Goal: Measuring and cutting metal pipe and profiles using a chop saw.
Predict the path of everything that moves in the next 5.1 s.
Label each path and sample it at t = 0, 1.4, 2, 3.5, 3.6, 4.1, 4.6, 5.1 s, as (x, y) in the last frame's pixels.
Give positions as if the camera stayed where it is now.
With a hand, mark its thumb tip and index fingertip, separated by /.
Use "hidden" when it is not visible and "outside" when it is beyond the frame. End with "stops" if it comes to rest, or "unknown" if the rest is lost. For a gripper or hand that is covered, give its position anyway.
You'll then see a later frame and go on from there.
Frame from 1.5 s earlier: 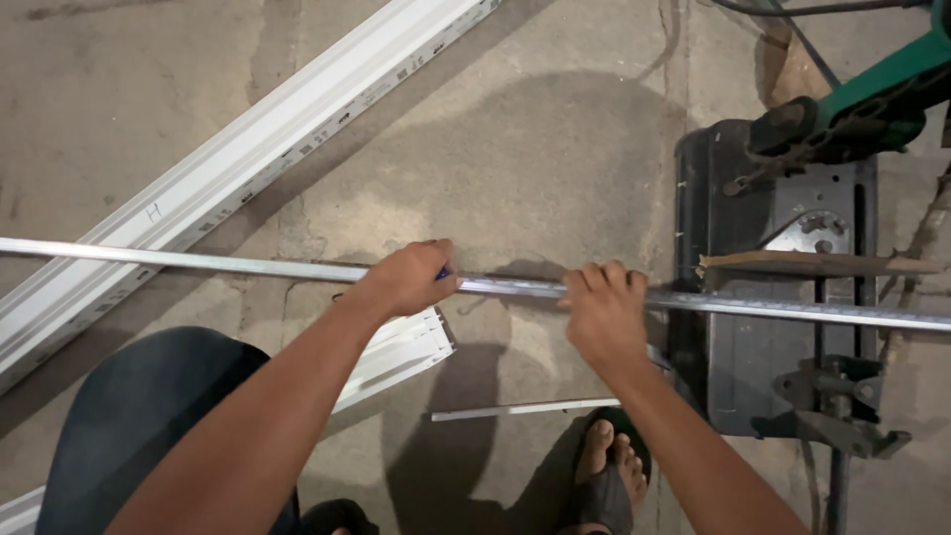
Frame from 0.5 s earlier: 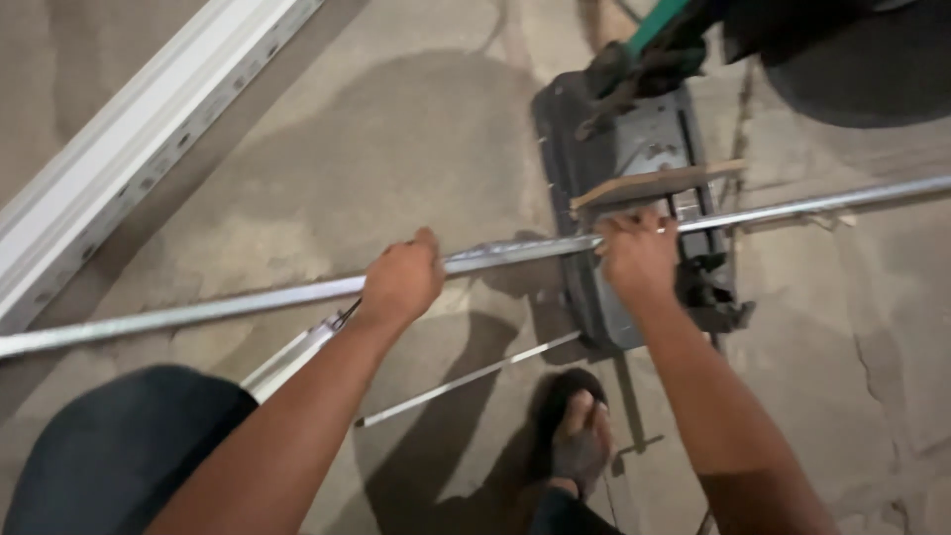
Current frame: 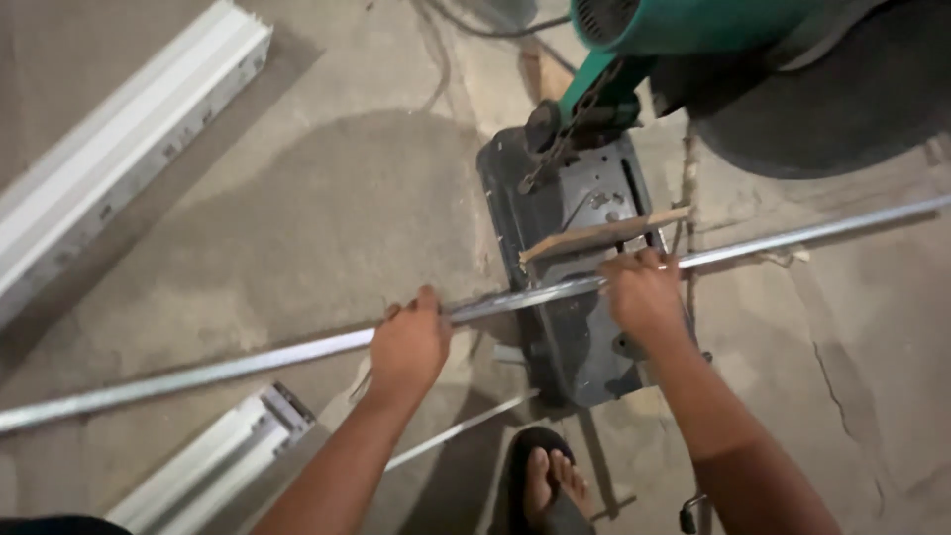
long square metal pipe: (505, 302) (599, 290) (622, 272) (646, 276) (645, 276) (639, 276) stops
blue tape measure: hidden (448, 329) (455, 304) (475, 311) (477, 308) (477, 307) hidden hidden
left hand: (439, 321)/(426, 301) (527, 316)/(517, 308) (545, 296)/(530, 289) (572, 294)/(562, 282) (574, 295)/(564, 283) (570, 295)/(560, 284) (574, 295)/(565, 286) (582, 292)/(573, 281)
right hand: (611, 286)/(603, 271) (676, 265)/(677, 256) (687, 255)/(692, 239) (670, 269)/(677, 258) (670, 267)/(678, 258) (671, 266)/(681, 260) (669, 264)/(674, 257) (648, 272)/(652, 254)

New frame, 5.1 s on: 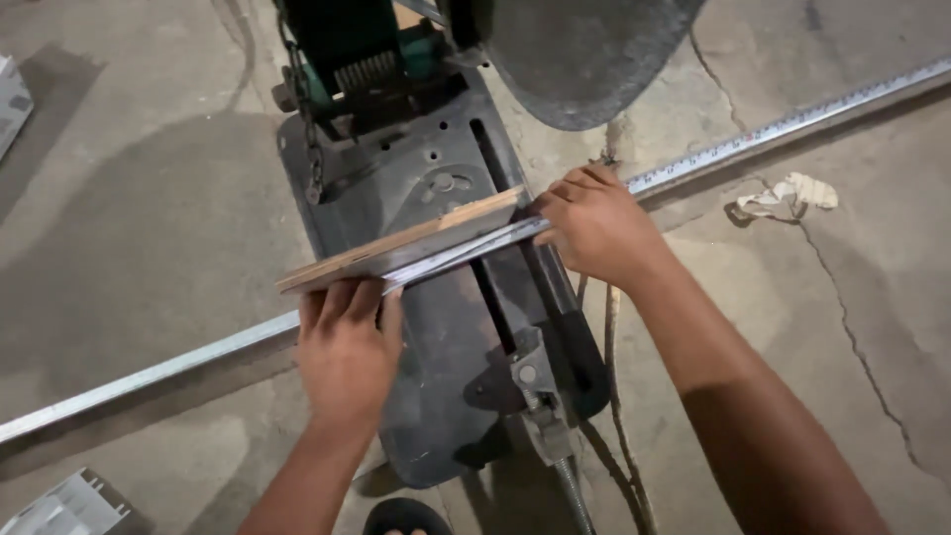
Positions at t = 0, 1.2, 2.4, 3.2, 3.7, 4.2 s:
long square metal pipe: (453, 256) (527, 214) (380, 302) (332, 293) (389, 258) (375, 263)
blue tape measure: hidden hidden (409, 370) (300, 414) stops
left hand: (396, 293)/(378, 279) (436, 316)/(427, 296) (382, 439)/(351, 381) (251, 366)/(197, 326) (314, 292)/(283, 279) (288, 301)/(260, 274)
right hand: (540, 239)/(542, 211) (669, 203)/(657, 189) (553, 400)/(550, 382) (484, 238)/(497, 181) (492, 230)/(514, 188) (482, 242)/(493, 171)

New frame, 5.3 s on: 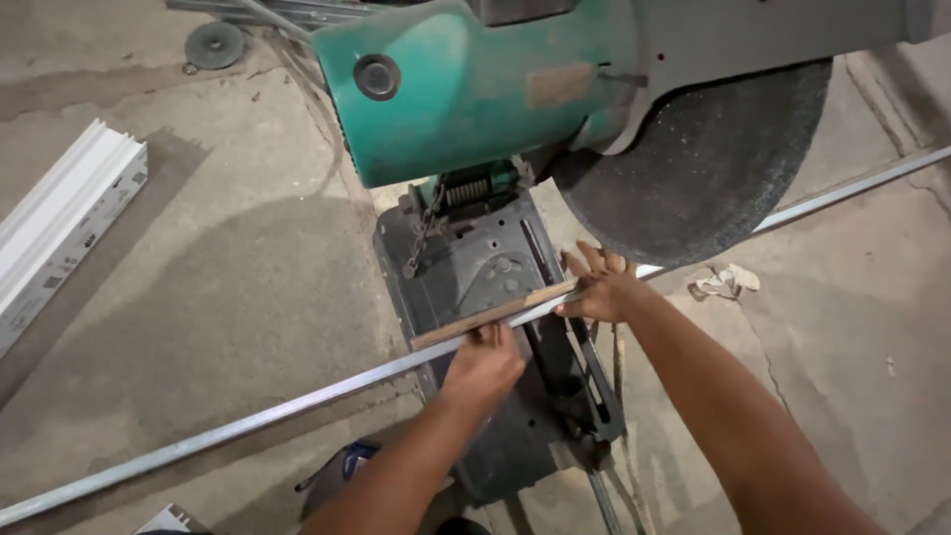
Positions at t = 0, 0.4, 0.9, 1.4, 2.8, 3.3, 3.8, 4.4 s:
long square metal pipe: (498, 327) (518, 318) (511, 325) (496, 332) (494, 345) (489, 331) (494, 321) (498, 316)
green chop saw: (557, 97) (557, 97) (557, 97) (604, 133) (567, 241) (553, 126) (431, 156) (431, 156)
left hand: (498, 359)/(494, 334) (508, 355)/(499, 332) (501, 378)/(493, 358) (503, 381)/(494, 358) (508, 384)/(497, 372) (498, 372)/(489, 358) (494, 366)/(488, 357) (492, 366)/(482, 357)
right hand: (554, 313)/(562, 256) (639, 351)/(640, 299) unknown

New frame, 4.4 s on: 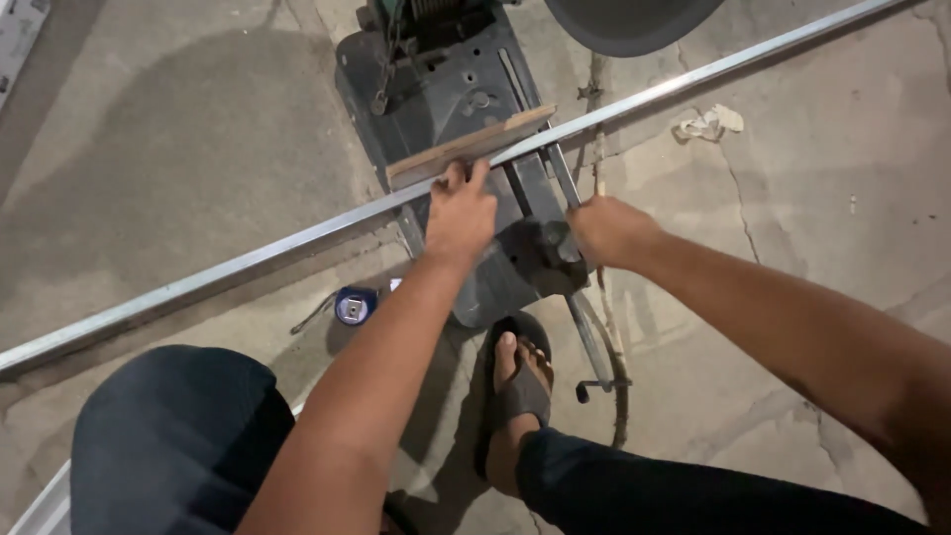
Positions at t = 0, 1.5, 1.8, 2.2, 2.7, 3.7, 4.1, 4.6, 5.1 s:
long square metal pipe: (490, 160) (477, 158) (480, 156) (466, 165) (463, 165) (471, 167) (465, 172) stops
saw vise screw clamp: (574, 294) (545, 249) (545, 249) (551, 255) (550, 253) (557, 246) (555, 247) (565, 250) (560, 255)
left hand: (484, 209)/(474, 203) (486, 175)/(467, 161) (484, 174)/(469, 150) (536, 183)/(528, 210) (525, 175)/(519, 196) (584, 278)/(564, 288) (584, 297)/(559, 315) (651, 355)/(651, 349) (640, 304)/(658, 316)
right hand: (580, 237)/(581, 230) (555, 178)/(546, 132) (553, 177)/(548, 144) (559, 179)/(543, 130) (552, 182)/(545, 130) (538, 202)/(552, 126) (538, 203)/(549, 128) (560, 198)/(550, 133) (571, 197)/(544, 133)

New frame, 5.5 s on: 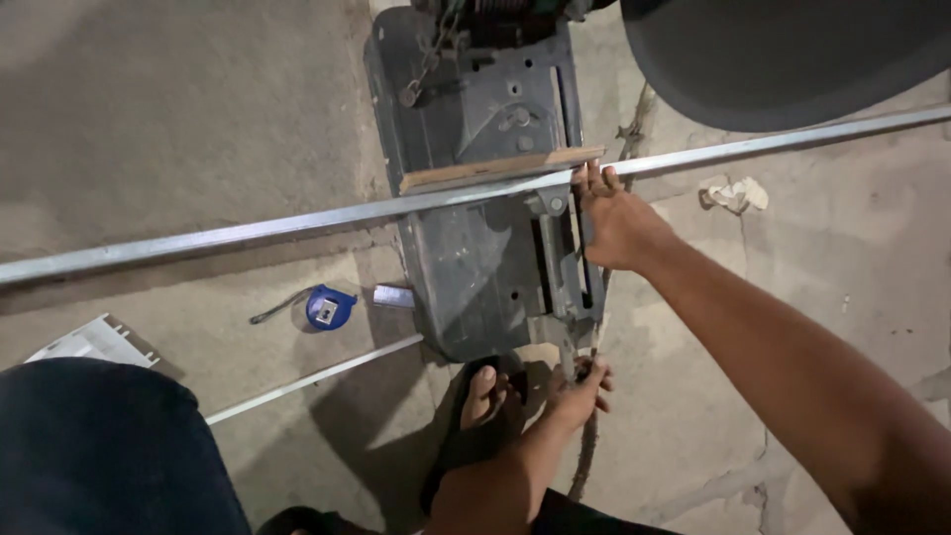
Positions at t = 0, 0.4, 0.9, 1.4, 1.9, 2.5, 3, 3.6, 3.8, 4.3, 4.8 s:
long square metal pipe: (487, 190) (489, 191) (487, 186) (487, 182) (481, 164) (460, 207) (468, 183) (467, 183) (466, 185) (443, 176) (449, 163)
green chop saw: (505, 22) (505, 22) (505, 22) (505, 22) (505, 22) outside outside (640, 58) (608, 96) (571, 128) (584, 143)
saw vise screw clamp: (562, 297) (561, 305) (565, 301) (569, 296) (556, 289) (539, 312) stops
left hand: (602, 364)/(609, 373) (531, 371)/(576, 382) (595, 389)/(565, 383) (604, 374)/(568, 379) (561, 368)/(531, 339) (318, 242)/(301, 194) (304, 209)/(308, 191) (308, 212)/(294, 192) (310, 213)/(298, 196) (315, 209)/(307, 189) (321, 182)/(321, 171)
right hand: (594, 243)/(587, 169) (590, 250)/(586, 176) (599, 241)/(594, 165) (602, 232)/(598, 163) (601, 235)/(599, 188) unknown

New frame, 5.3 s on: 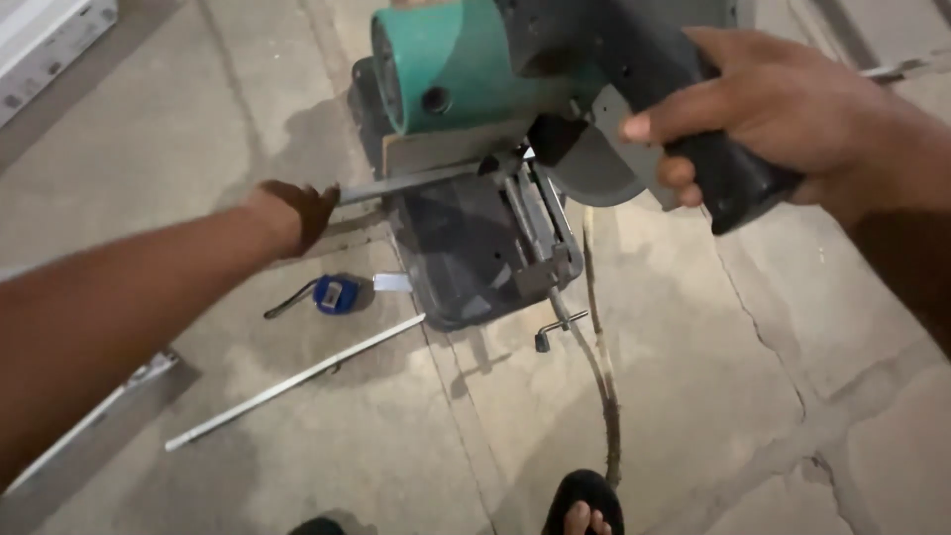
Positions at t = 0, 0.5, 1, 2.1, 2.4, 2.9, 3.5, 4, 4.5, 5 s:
green chop saw: (520, 67) (516, 80) (529, 85) (519, 89) (519, 88) (527, 91) stops
left hand: (310, 235)/(329, 187) (339, 227)/(324, 205) (351, 210)/(337, 211) (351, 210)/(331, 208) (348, 211)/(329, 210) (344, 216)/(331, 212) (344, 216)/(330, 212) (343, 214)/(329, 206) stops
right hand: (628, 135)/(638, 114) (622, 156)/(622, 133) (632, 170)/(629, 147) (619, 186)/(616, 159) (619, 187)/(614, 156) (622, 199)/(612, 153) (624, 206)/(613, 158) (624, 208)/(614, 169) (620, 213)/(604, 157) (613, 221)/(609, 175)

